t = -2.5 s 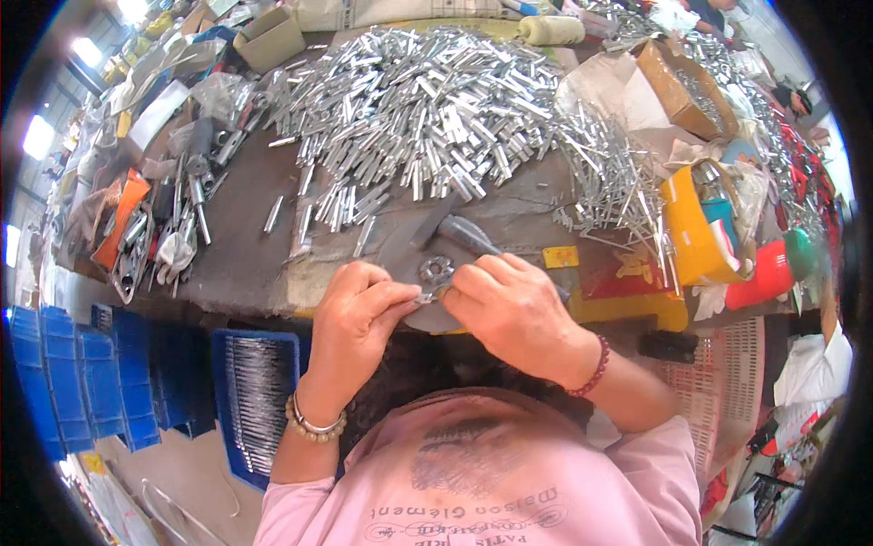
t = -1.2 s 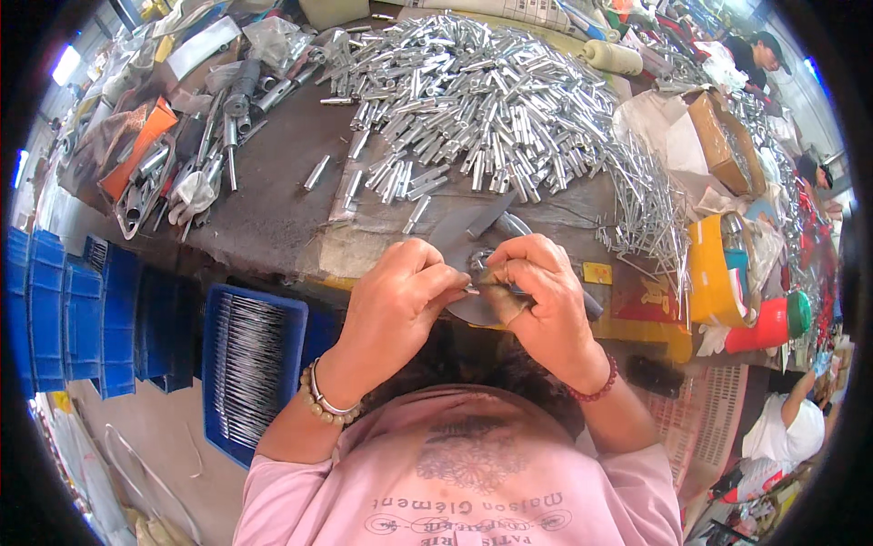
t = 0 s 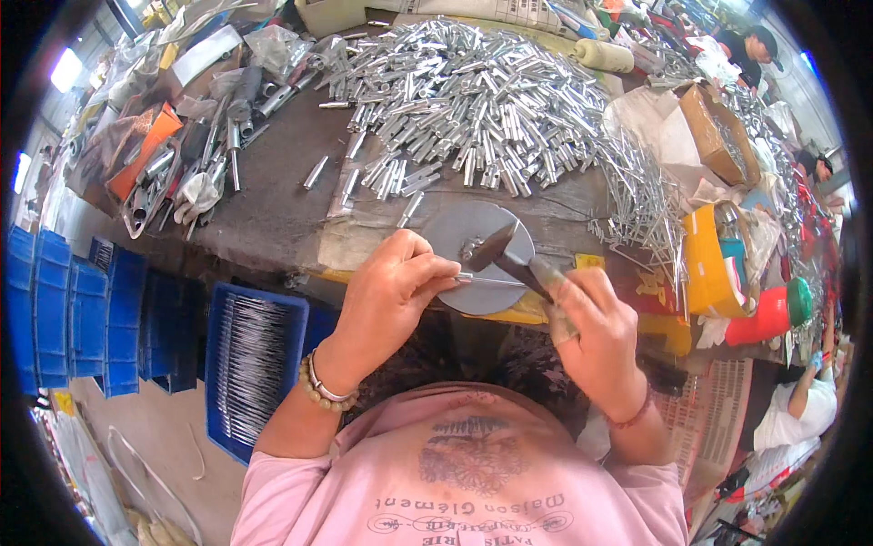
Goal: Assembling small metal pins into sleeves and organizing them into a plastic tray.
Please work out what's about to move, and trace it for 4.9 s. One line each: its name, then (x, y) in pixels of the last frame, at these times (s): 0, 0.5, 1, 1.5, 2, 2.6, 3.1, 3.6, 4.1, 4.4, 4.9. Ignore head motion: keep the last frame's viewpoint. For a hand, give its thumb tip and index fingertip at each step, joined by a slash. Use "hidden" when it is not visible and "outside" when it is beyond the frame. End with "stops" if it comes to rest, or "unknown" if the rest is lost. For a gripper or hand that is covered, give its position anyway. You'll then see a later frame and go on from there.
hammer with dark handle: (521, 272) (503, 250) (529, 235) stops
short silver metal sleeve: (461, 278) (466, 269) (471, 260) (452, 270) (447, 289) (220, 385) (233, 401) (224, 398) hidden hidden hidden
thin metal rod: (498, 283) (496, 281) (494, 279) (473, 304) (461, 337) hidden hidden hidden hidden hidden hidden
left hand: (447, 284)/(450, 269) (442, 283)/(439, 280) (470, 270)/(464, 259) (438, 290)/(426, 255) (441, 312)/(419, 264) (231, 392)/(223, 385) (239, 399)/(234, 402) (219, 395)/(214, 399) (234, 303)/(223, 291) (318, 242)/(310, 218) (334, 194)/(333, 164)
right hand: (561, 307)/(542, 267) (546, 284)/(529, 245) (525, 304)/(527, 284) (501, 348)/(482, 327) (467, 372)/(461, 347) (536, 272)/(527, 246) (535, 287)/(516, 259) (527, 278)/(512, 256) (524, 287)/(512, 267) (508, 304)/(497, 286) (602, 304)/(604, 286)

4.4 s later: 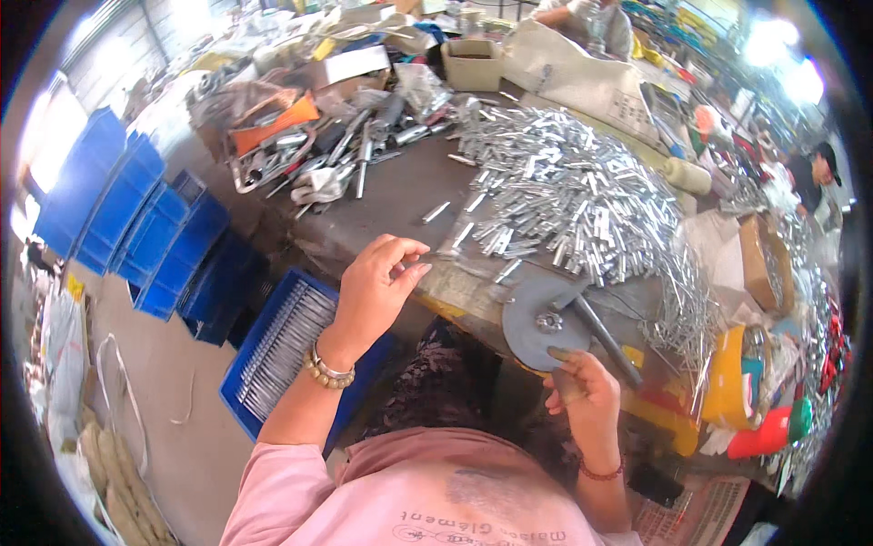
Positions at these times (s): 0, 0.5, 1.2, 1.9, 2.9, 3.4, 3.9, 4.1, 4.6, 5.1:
hammer with dark handle: (597, 328) (597, 328) (597, 328) (597, 328) (597, 328) (597, 328) (597, 328) (597, 328) (588, 313) (567, 363)
short silver metal sleeve: (462, 233) (460, 220) (541, 328) (535, 331) stops
thin metal rod: hidden hidden (604, 351) (547, 341) (559, 349) (558, 348) (544, 340) (549, 342) (560, 347) (570, 343)
left hand: (422, 270)/(423, 248) (445, 236)/(451, 211) (516, 335)/(524, 322) stops
right hand: (559, 372)/(554, 355) (634, 391)/(639, 375) (620, 373)/(622, 362) (564, 359)/(564, 347) (645, 321)/(648, 316) (583, 336)/(586, 327) (546, 342)/(551, 336) (546, 342)/(551, 339) (601, 346)/(602, 314) (576, 393)/(566, 368)

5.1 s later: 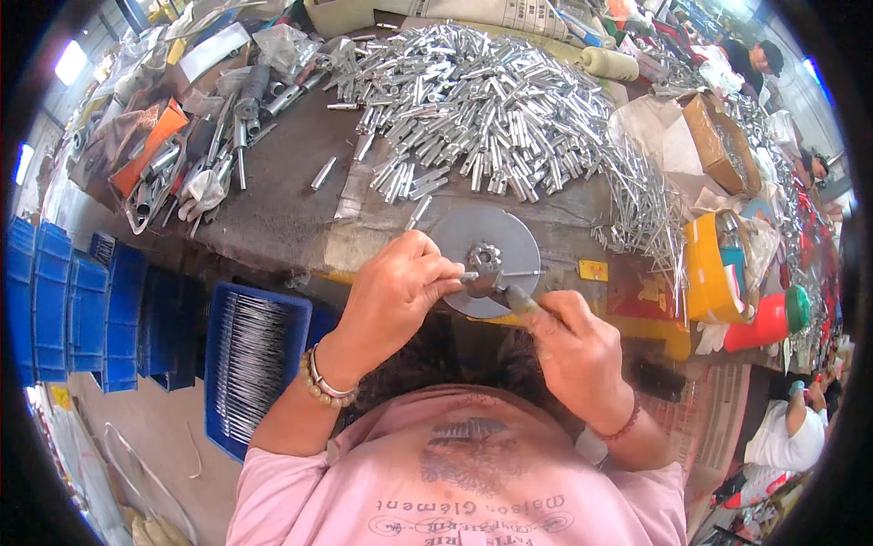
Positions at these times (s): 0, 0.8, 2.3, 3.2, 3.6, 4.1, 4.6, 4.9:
hammer with dark handle: (518, 300) (522, 244) (550, 249) stops
short silver metal sleeve: (467, 277) (459, 284) (217, 400) hidden hidden hidden hidden hidden
thin metal rod: (516, 274) (498, 287) hidden hidden hidden hidden hidden hidden
short silver metal sleeve: (323, 172) (323, 172) (323, 172) (323, 172) (323, 172) (374, 206) (446, 278) (455, 265)
left hand: (451, 285)/(454, 270) (442, 288)/(452, 273) (226, 405)/(214, 400) (192, 325)/(196, 326) (329, 175)/(322, 145) (374, 211)/(374, 185) (440, 288)/(443, 272) (438, 278)/(450, 260)
right hand: (539, 329)/(518, 307) (549, 270)/(536, 239) (528, 273)/(524, 251) (500, 309)/(494, 292) (495, 323)/(494, 307) (659, 268)/(663, 255) (643, 270)/(646, 261) (636, 263)/(638, 252)

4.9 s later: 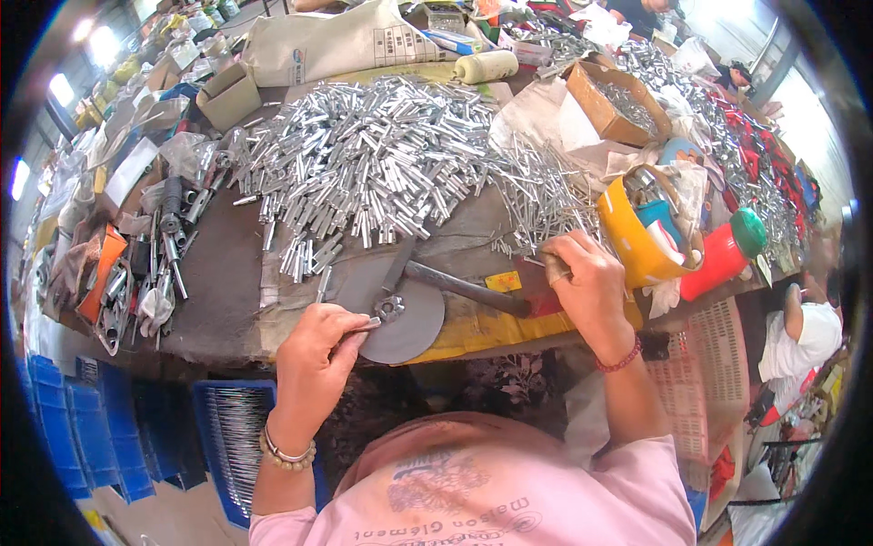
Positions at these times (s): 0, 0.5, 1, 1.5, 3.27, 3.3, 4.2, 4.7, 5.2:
short silver metal sleeve: (368, 324) (470, 280) (482, 276) (426, 273) (396, 282) (397, 280) (380, 308) (370, 324) (378, 324)
thin metal rod: (533, 261) (490, 271) hidden hidden hidden hidden hidden (401, 324) (404, 324)
left hand: (358, 339)/(361, 320) (450, 297)/(453, 275) (472, 295)/(486, 301) (422, 294)/(430, 298) (394, 296)/(380, 292) (394, 295)/(380, 292) (396, 320)/(386, 310) (364, 337)/(358, 325) (371, 336)/(365, 323)
right hand: (551, 261)/(549, 250) (489, 296)/(491, 282) (545, 251)/(546, 235) (530, 247)/(535, 228) (454, 316)/(447, 303) (453, 315)/(446, 302) (449, 312)/(444, 295) (433, 325)/(424, 320) (437, 329)/(429, 323)

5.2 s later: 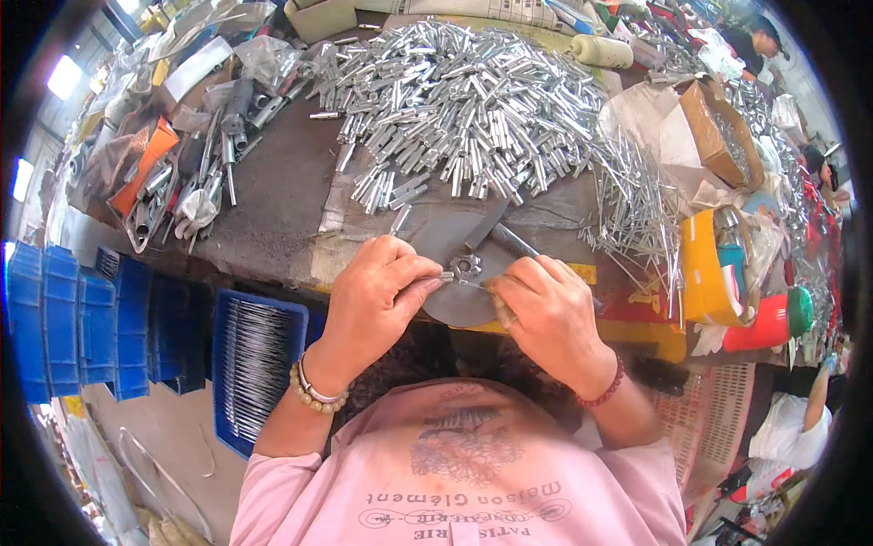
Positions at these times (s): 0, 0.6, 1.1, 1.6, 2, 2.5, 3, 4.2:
short silver metal sleeve: (443, 277) (446, 286) (435, 292) (435, 290) (426, 290) (445, 287) stops
left hand: (434, 287)/(432, 272) (435, 295)/(434, 278) (423, 301)/(428, 284) (418, 293)/(425, 281) (413, 292)/(419, 281) (430, 294)/(433, 278) (436, 292)/(437, 276) (429, 299)/(434, 282)
right hand: (503, 298)/(498, 291) (496, 303)/(492, 295) (582, 248)/(581, 240) (573, 230)/(582, 229) (510, 257)/(514, 253) (467, 284)/(469, 276) (470, 297)/(466, 283) (517, 307)/(512, 285)

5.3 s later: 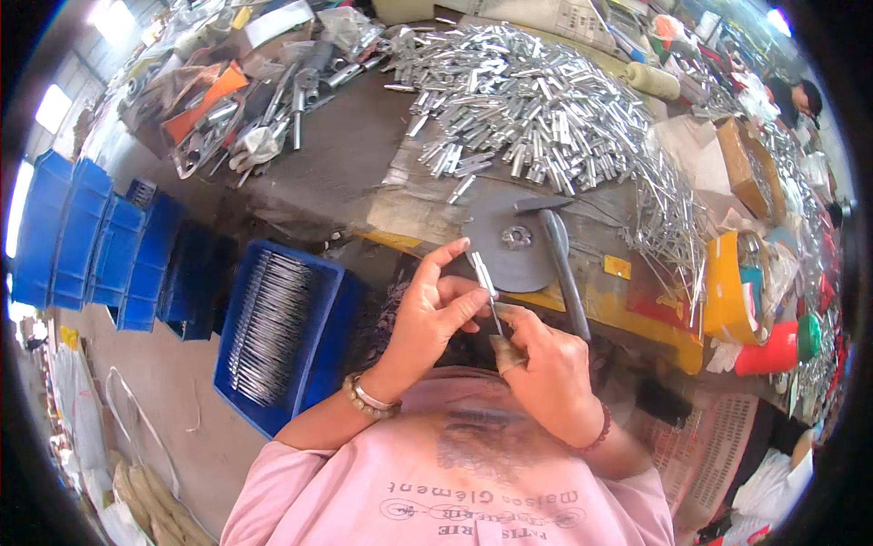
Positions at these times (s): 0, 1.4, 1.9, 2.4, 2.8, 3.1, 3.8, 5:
short silver metal sleeve: (461, 188) (461, 188) (461, 188) (490, 244) (498, 255) (496, 257) stops
thin metal rod: hidden hidden hidden hidden (548, 273) (518, 267) (510, 259) hidden
left hand: (479, 291)/(461, 244) (227, 354)/(219, 354) (431, 197)/(433, 180) (468, 251)/(469, 237) (485, 264)/(488, 251) (480, 266)/(486, 250) (479, 268)/(483, 254) (480, 267)/(490, 251)
right hand: (502, 342)/(503, 312) (519, 334)/(509, 316) (546, 350)/(541, 332) (646, 285)/(650, 277) (569, 290)/(574, 281) (542, 279)/(539, 272) (530, 285)/(524, 276) (520, 267)/(521, 259)

